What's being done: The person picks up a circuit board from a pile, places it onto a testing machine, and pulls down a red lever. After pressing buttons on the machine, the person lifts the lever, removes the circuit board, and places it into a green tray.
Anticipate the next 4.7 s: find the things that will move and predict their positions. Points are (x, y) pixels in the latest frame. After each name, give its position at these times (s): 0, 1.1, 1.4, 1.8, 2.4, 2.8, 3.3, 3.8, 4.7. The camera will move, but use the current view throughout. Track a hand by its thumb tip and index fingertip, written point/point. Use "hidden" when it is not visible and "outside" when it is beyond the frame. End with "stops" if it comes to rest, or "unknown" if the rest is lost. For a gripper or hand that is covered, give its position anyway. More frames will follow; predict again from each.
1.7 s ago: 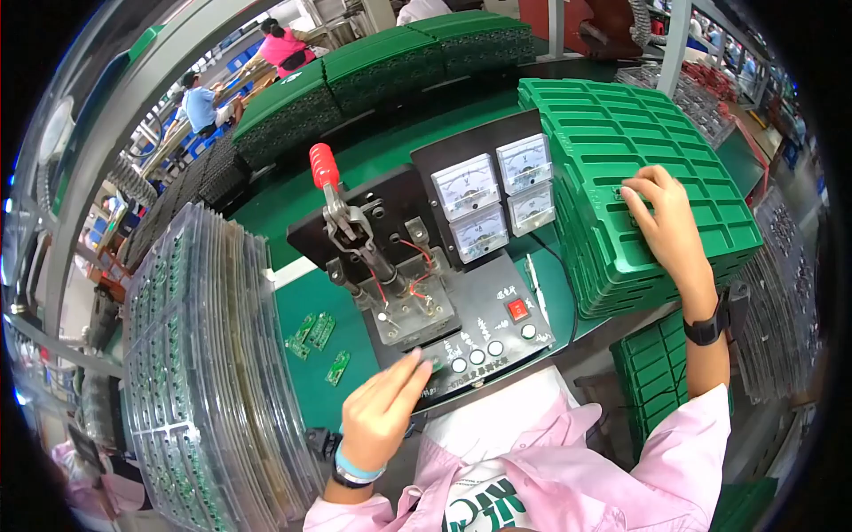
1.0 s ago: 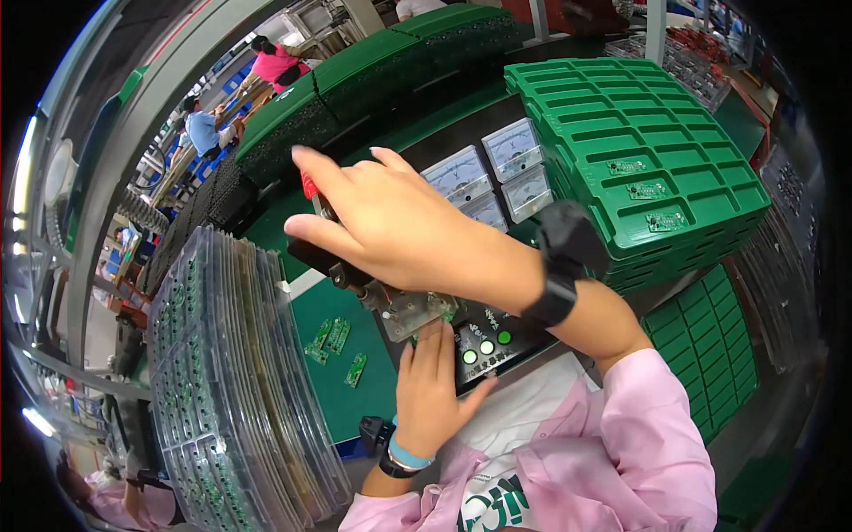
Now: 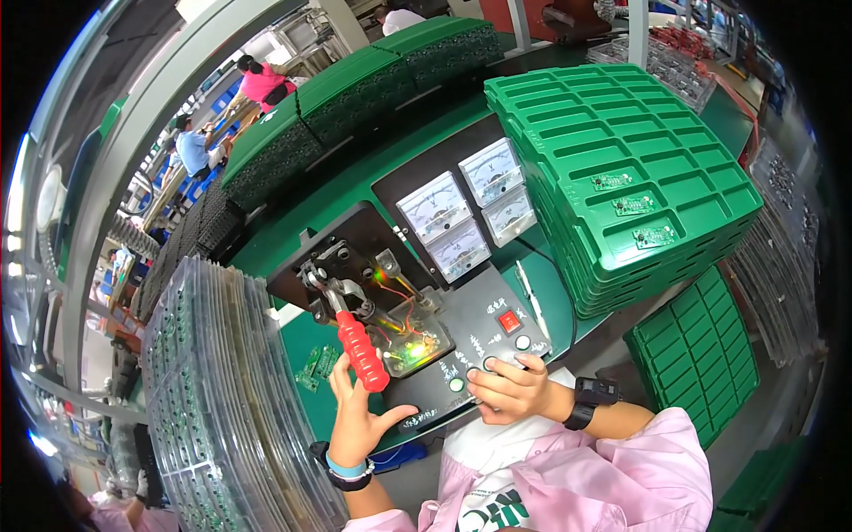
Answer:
red-handled clamp lever: (361, 351) (361, 351) (361, 351) (361, 351) (361, 351) (292, 185) (295, 210) stops
small green circuit board: (418, 351) (424, 352) (416, 358) (492, 275) (589, 154) (586, 161) stops
small green circuit board: hidden (352, 389) (352, 393) (422, 344) (427, 348) (545, 154) stops
left hand: (415, 412)/(375, 350) (355, 397)/(345, 385) (360, 401)/(349, 386) (421, 375)/(429, 345) (467, 394)/(443, 359) (374, 279)/(276, 230) (412, 401)/(387, 371) (431, 409)/(394, 360) (335, 367)/(316, 354)
right hand: (481, 401)/(470, 386) (465, 366)/(425, 335) (447, 371)/(432, 362) (537, 339)/(549, 339) (606, 154)/(606, 150) (552, 370)/(528, 350) (483, 398)/(482, 384) (487, 398)/(482, 381) (456, 376)/(422, 372)

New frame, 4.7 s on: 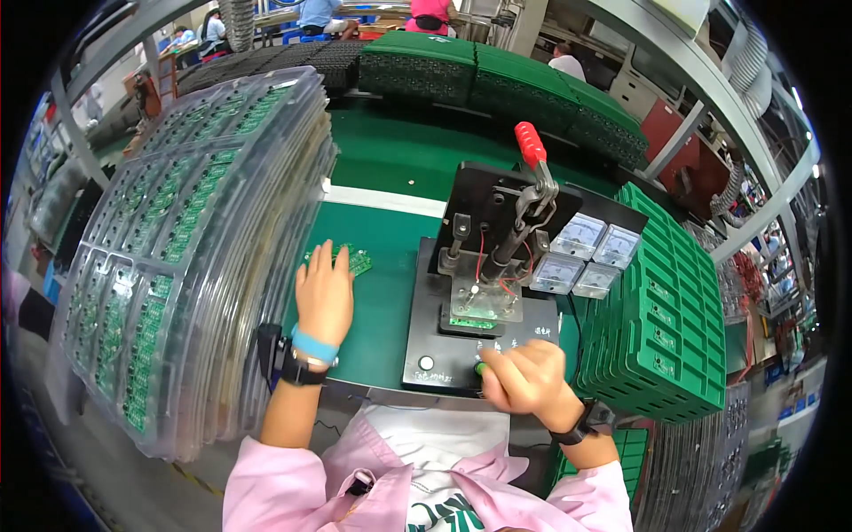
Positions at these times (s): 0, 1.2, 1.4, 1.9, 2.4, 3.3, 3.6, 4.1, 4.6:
red-handled clamp lever: (530, 144) (530, 144) (530, 144) (529, 275) (507, 297) (507, 297) (539, 135) (529, 143) (529, 143)
small green circuit board: (341, 262) (472, 315) (472, 320) (472, 320) (472, 320) (472, 320) (472, 320) (475, 322) (625, 269)
small green circuit board: (358, 263) (358, 263) (358, 263) (358, 263) (358, 263) (358, 263) (358, 263) (357, 265) (475, 323)
left hand: (349, 275)/(342, 250) (461, 344)/(477, 324) (469, 354)/(477, 327) (427, 373)/(429, 368) (420, 346)/(435, 314) (428, 364)/(455, 306) (429, 358)/(429, 288) (357, 278)/(364, 269) (453, 350)/(473, 330)
right hand: (490, 361)/(479, 340) (653, 268)/(652, 260) (581, 310)/(588, 284) (516, 414)/(518, 334) (458, 393)/(475, 379) (470, 387)/(477, 370) (551, 160)/(539, 117) (478, 340)/(472, 305) (633, 287)/(635, 282)

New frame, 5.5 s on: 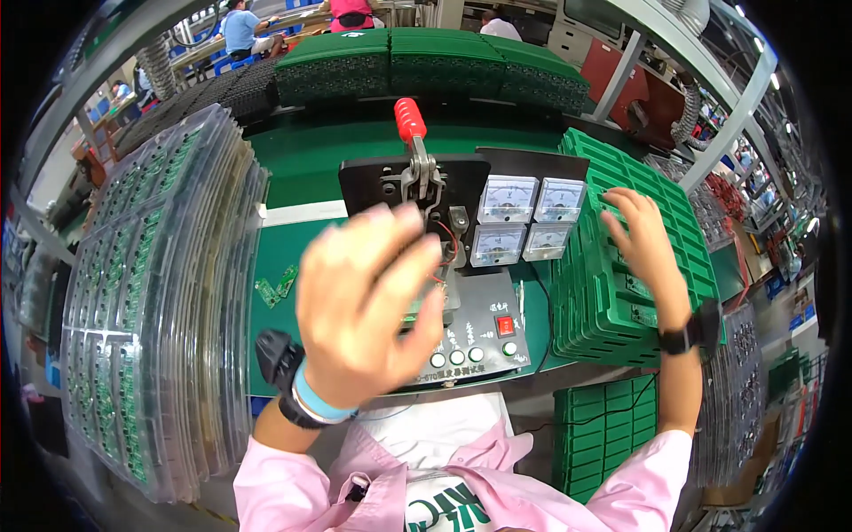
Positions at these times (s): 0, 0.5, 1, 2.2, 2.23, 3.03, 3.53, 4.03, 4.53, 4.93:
red-handled clamp lever: (410, 120) (412, 119) (418, 98) (408, 119) stops
small green circuit board: (415, 318) (413, 318) (417, 314) (417, 314) (417, 314) (408, 313) (402, 310) (593, 234) (608, 182) (607, 181)
small green circuit board: (286, 281) (286, 281) (286, 281) (286, 281) (286, 281) (287, 274) (313, 302) (295, 309) (352, 313) (417, 316)
left hand: (430, 290)/(424, 246) (439, 149)/(412, 116) (422, 160)/(396, 83) (365, 370)/(374, 301) (366, 368)/(374, 300) (285, 287)/(278, 263) (302, 317)/(303, 308) (288, 319)/(291, 290) (297, 327)/(300, 304) (423, 343)/(435, 317)
right hand: (605, 215)/(608, 196) (408, 378)/(402, 325) (425, 417)/(407, 383) (423, 386)/(433, 367) (414, 383)/(426, 358) (409, 340)/(411, 332) (411, 344)/(412, 338) (596, 268)/(598, 262) (615, 186)/(607, 182) (571, 158)/(561, 138)

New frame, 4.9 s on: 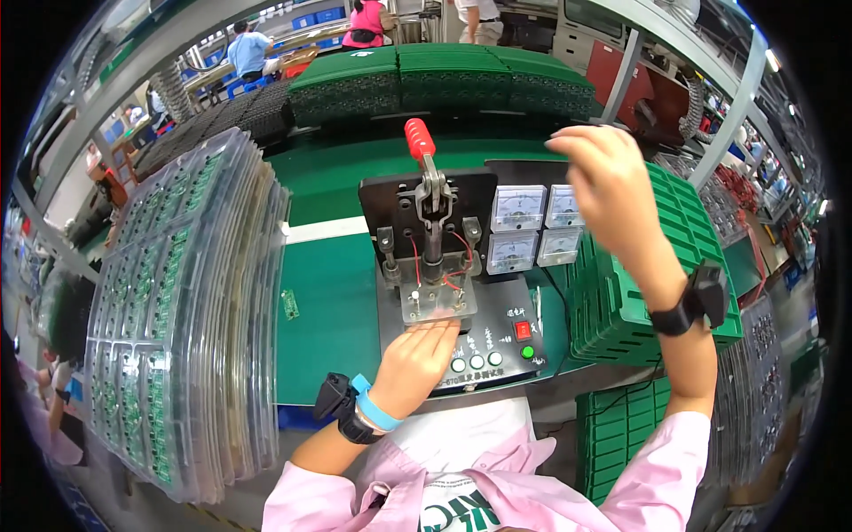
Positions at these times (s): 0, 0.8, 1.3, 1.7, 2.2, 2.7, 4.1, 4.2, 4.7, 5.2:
red-handled clamp lever: (419, 138) (419, 138) (419, 138) (451, 293) (419, 139) (419, 139) (419, 139) (425, 127) (452, 290) (452, 290)
small green circuit board: (437, 323) (428, 320) (428, 320) (428, 320) (428, 320) (450, 315) hidden hidden (607, 168) (607, 168)
small green circuit board: (290, 305) (290, 305) (290, 305) (290, 305) (289, 299) hidden (434, 323) stops
left hand: (444, 349)/(455, 324) (401, 359)/(397, 330) (407, 379)/(403, 314) (407, 377)/(408, 301) (346, 322)/(309, 301) (319, 320)/(318, 309) (463, 256)/(429, 174) (479, 245)/(426, 143) (396, 365)/(394, 334) (411, 378)/(408, 313)
right hand: (575, 164)/(564, 146) (475, 389)/(473, 370) (467, 398)/(467, 377) (454, 365)/(449, 338) (457, 343)/(459, 322) (456, 338)/(452, 333) (650, 145)/(636, 127) (624, 217)/(608, 196) (460, 389)/(478, 375) (460, 391)/(467, 375)

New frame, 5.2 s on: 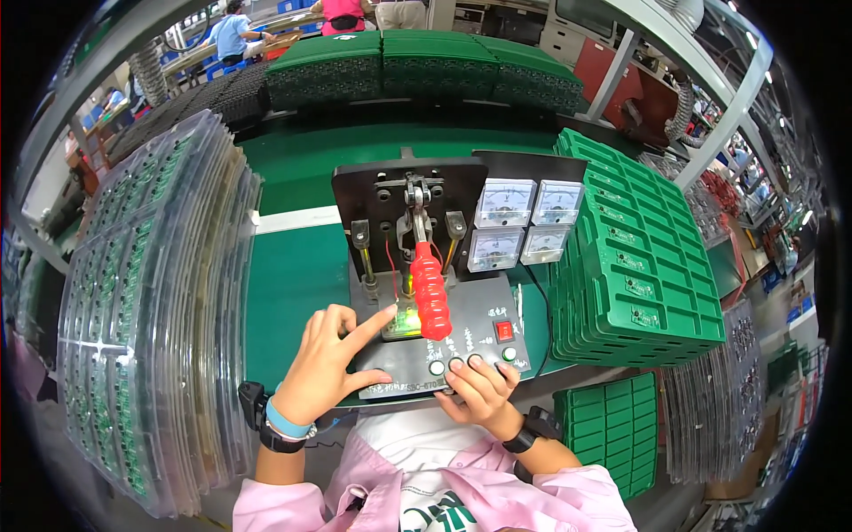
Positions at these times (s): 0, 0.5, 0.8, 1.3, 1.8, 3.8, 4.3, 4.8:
red-handled clamp lever: (430, 293) (420, 83) (405, 122) stops
small green circuit board: (405, 322) (405, 322) (405, 322) (404, 332) (618, 146) hidden hidden hidden
bunch of green circuit boards: hidden hidden hidden hidden hidden (124, 417) (131, 402) (88, 374)
left hand: (387, 379)/(383, 311) (385, 380)/(361, 305) (401, 395)/(360, 330) (393, 386)/(363, 333) (408, 393)/(371, 337) (145, 470)/(128, 363) (145, 428)/(132, 368) (109, 394)/(88, 360)
right hand: (437, 391)/(445, 375) (400, 228)/(391, 147) (427, 355)/(415, 333) (419, 357)/(419, 340) (627, 156)/(622, 146) unknown

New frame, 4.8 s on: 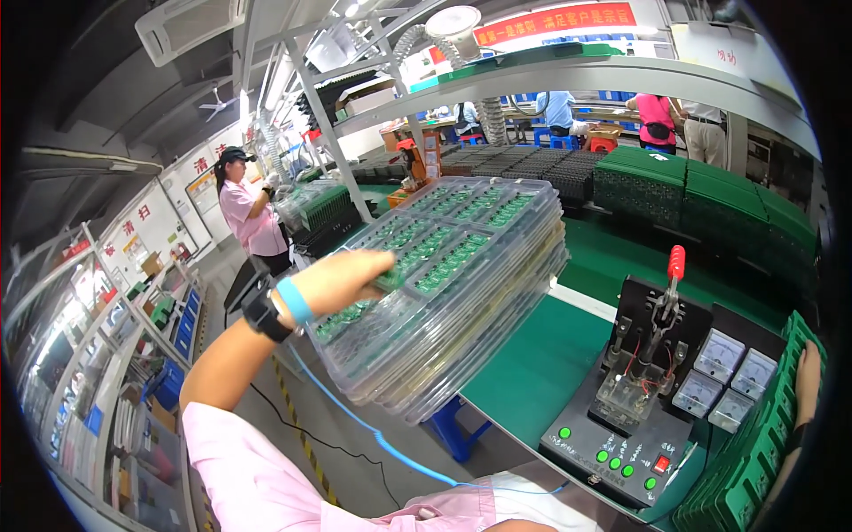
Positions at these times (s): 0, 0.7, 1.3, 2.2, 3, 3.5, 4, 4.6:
bunch of green circuit boards: (387, 279) (436, 265) (463, 248) (451, 253) (546, 312) (555, 371) stops
small green circuit board: hidden hidden hidden hidden hidden hidden (441, 256) (488, 413)
left hand: (380, 302)/(385, 274) (420, 284)/(433, 257) (441, 267)/(479, 234) (439, 272)/(451, 250) (535, 329)/(537, 300) (536, 308)/(543, 282) (440, 269)/(434, 257) (478, 418)/(478, 405)

